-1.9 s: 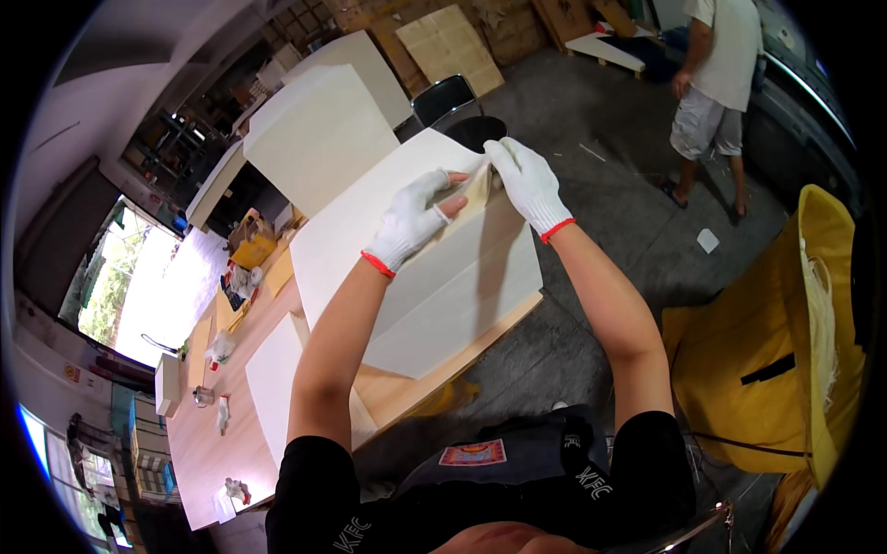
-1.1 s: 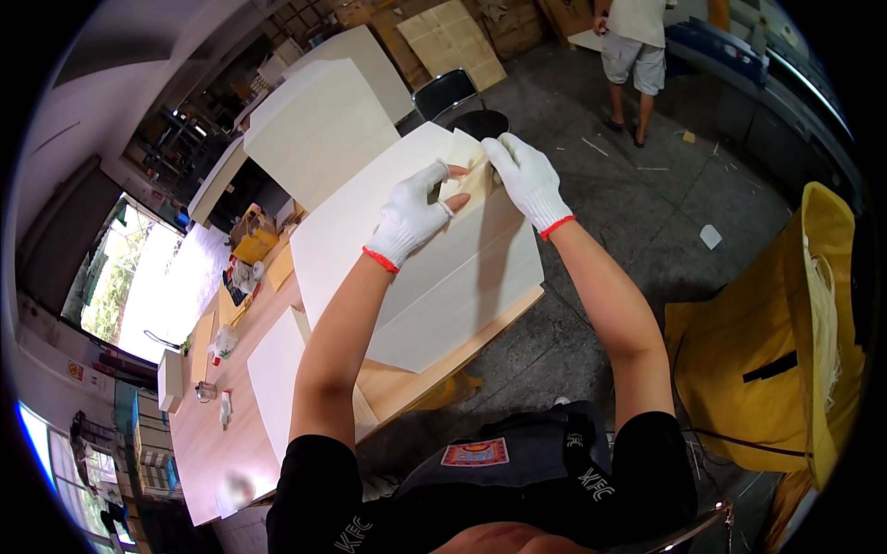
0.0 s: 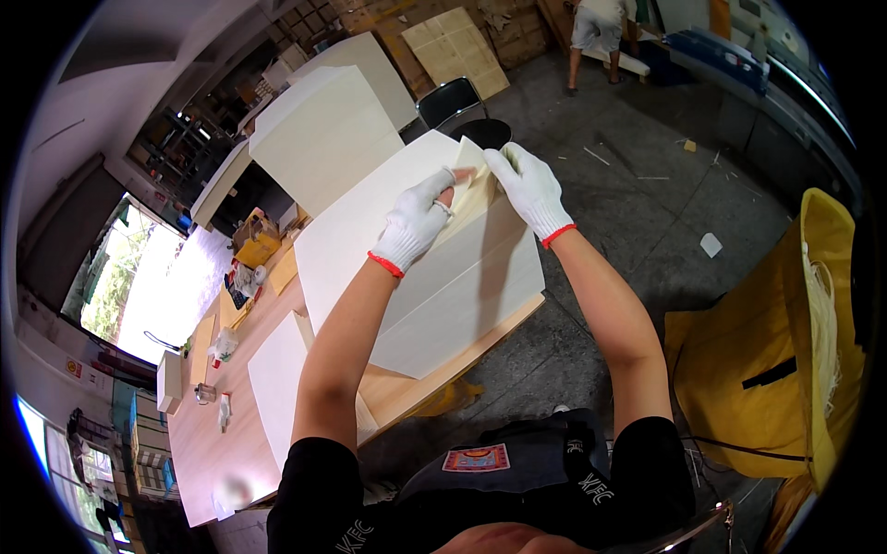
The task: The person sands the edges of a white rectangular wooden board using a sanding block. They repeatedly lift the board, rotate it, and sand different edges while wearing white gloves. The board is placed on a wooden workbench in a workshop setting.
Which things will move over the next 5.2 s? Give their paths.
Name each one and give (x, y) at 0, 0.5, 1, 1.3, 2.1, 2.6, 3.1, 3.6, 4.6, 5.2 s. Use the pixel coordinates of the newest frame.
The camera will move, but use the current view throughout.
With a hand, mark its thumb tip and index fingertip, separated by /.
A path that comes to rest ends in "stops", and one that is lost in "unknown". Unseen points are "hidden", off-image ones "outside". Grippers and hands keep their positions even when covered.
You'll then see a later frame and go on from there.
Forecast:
left hand: (458, 193)/(461, 179) (468, 207)/(462, 187) (467, 205)/(463, 188) (468, 208)/(463, 187) (466, 209)/(460, 189) (459, 202)/(463, 188) (454, 203)/(465, 173) (451, 195)/(464, 187) (466, 206)/(463, 190) (431, 227)/(433, 192)

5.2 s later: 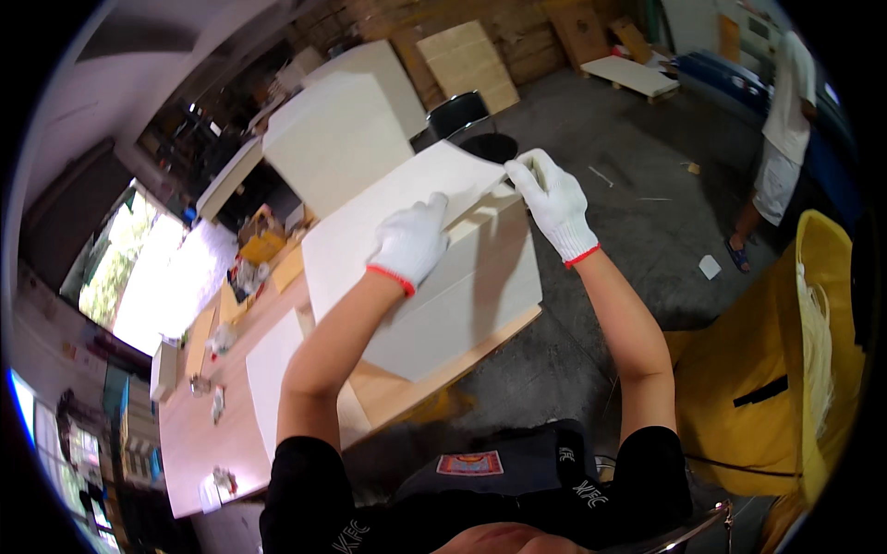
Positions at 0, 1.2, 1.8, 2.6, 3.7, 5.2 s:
batch of white paper sheets: (394, 219) (213, 321) (245, 381) (279, 402) (277, 400) (287, 398)
left hand: (438, 232)/(442, 199) (191, 341)/(192, 325) (222, 416)/(206, 403) (292, 460)/(286, 450) (291, 460)/(286, 455) (295, 457)/(293, 460)
right hand: (508, 167)/(518, 177) (315, 355)/(277, 316) (279, 342)/(273, 317) (358, 416)/(340, 398) (356, 415)/(343, 406) (361, 423)/(350, 418)

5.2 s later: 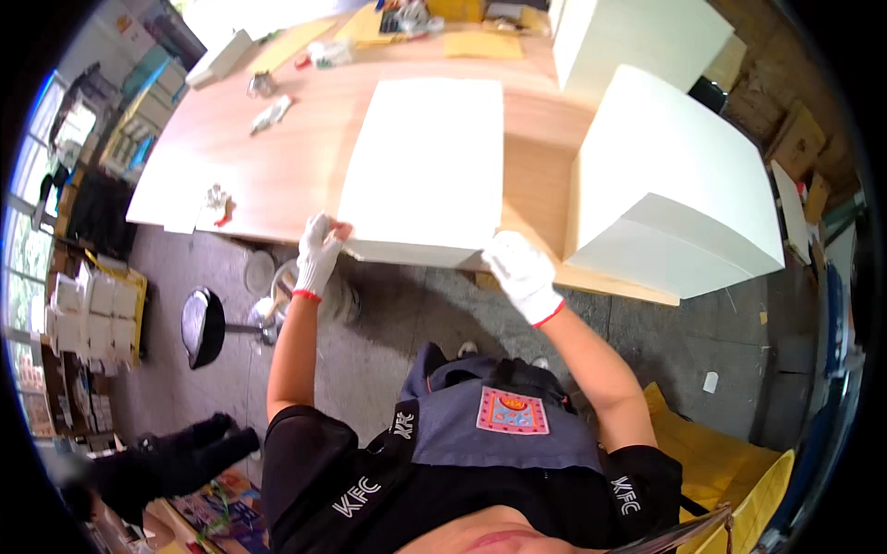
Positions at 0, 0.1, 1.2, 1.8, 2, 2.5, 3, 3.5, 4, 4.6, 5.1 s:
batch of white paper sheets: (430, 159) (436, 148) (520, 143) stops
batch of white paper sheets: (675, 155) (675, 155) (757, 186) (763, 192) (765, 191) (782, 218) (780, 234) (766, 225) (769, 197) (759, 181) (766, 195)
left hand: (346, 223)/(339, 224) (346, 217)/(337, 216) (750, 209)/(758, 209) (750, 231)/(758, 207) (752, 230)/(761, 209) (767, 211)/(764, 206) (765, 205)/(756, 186) (759, 188)/(754, 171) (764, 212)/(760, 203) (763, 229)/(761, 219) (754, 235)/(758, 214)
right hand: (489, 255)/(488, 242) (488, 255)/(488, 237) (787, 217)/(772, 227) (792, 233)/(775, 231) (793, 234)/(775, 232) (797, 236)/(784, 235) (800, 249)/(790, 249) (793, 243)/(786, 247) (791, 232)/(786, 230) (790, 234)/(773, 236) (790, 235)/(772, 238)

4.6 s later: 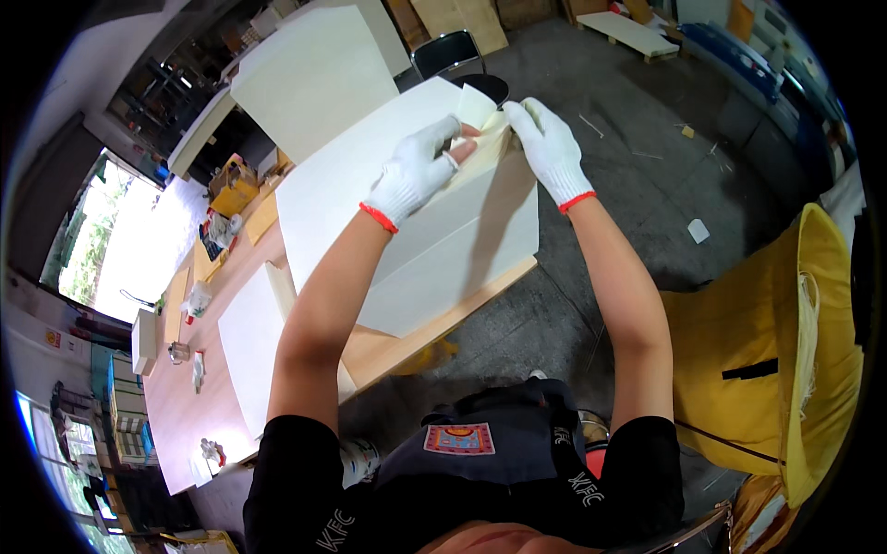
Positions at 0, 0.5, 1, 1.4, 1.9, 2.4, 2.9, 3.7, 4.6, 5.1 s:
left hand: (469, 150)/(469, 141) (473, 165)/(463, 141) (462, 153)/(466, 139) (462, 154)/(462, 138) (470, 167)/(462, 146) (462, 152)/(466, 132) (469, 167)/(463, 144) (462, 162)/(467, 138) (472, 168)/(467, 142) (461, 154)/(466, 139)

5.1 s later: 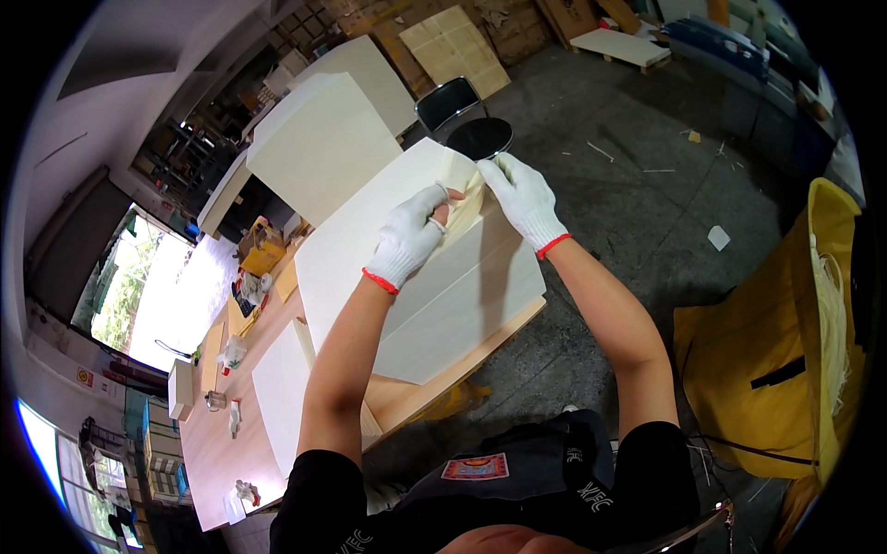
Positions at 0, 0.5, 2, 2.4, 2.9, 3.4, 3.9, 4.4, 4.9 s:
batch of white paper sheets: (380, 233) (380, 231) (219, 280) (245, 323) (237, 334) (255, 360) (304, 390) (299, 400) (297, 401)
left hand: (450, 211)/(454, 195) (448, 207)/(454, 192) (187, 306)/(183, 291) (207, 355)/(206, 337) (204, 374)/(204, 357) (219, 391)/(191, 376) (291, 448)/(282, 438) (309, 471)/(298, 461) (305, 472)/(296, 471)
right hand: (482, 163)/(495, 181) (480, 163)/(493, 181) (346, 364)/(326, 320) (371, 357)/(333, 320) (354, 358)/(315, 320) (271, 358)/(249, 333) (325, 374)/(335, 353) (359, 430)/(337, 407) (363, 424)/(340, 418)

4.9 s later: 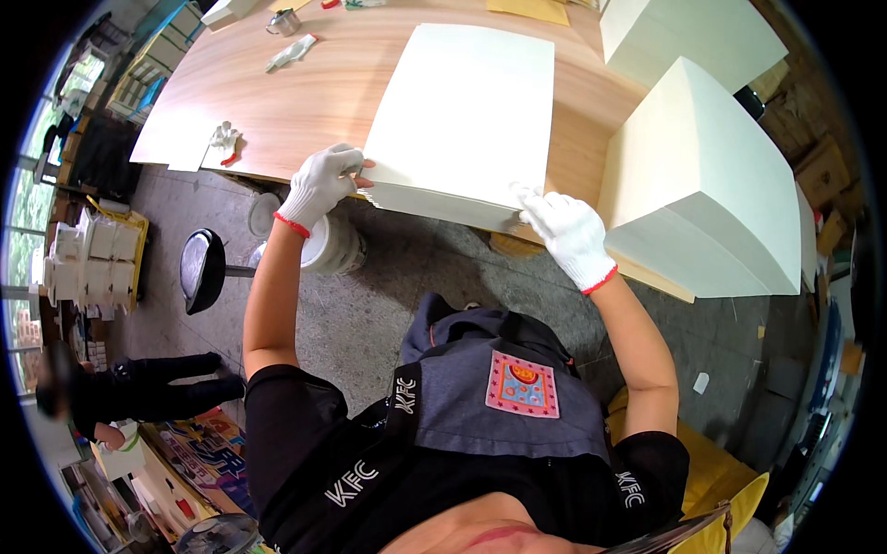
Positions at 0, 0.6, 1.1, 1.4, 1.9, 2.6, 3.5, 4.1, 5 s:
batch of white paper sheets: (468, 108) (467, 109) (469, 107) (503, 94) stops
batch of white paper sheets: (741, 159) (741, 159) (741, 159) (741, 159) (741, 159) (724, 146) stops
left hand: (366, 183)/(353, 172) (365, 185)/(365, 167) (359, 184)/(361, 169) (427, 123)/(434, 95) (767, 219)/(779, 217) (778, 241)/(782, 233) stops
right hand: (527, 215)/(517, 185) (526, 218)/(522, 199) (516, 218)/(513, 194) (612, 231)/(630, 194) (788, 261)/(790, 271) (805, 254)/(786, 253) stops

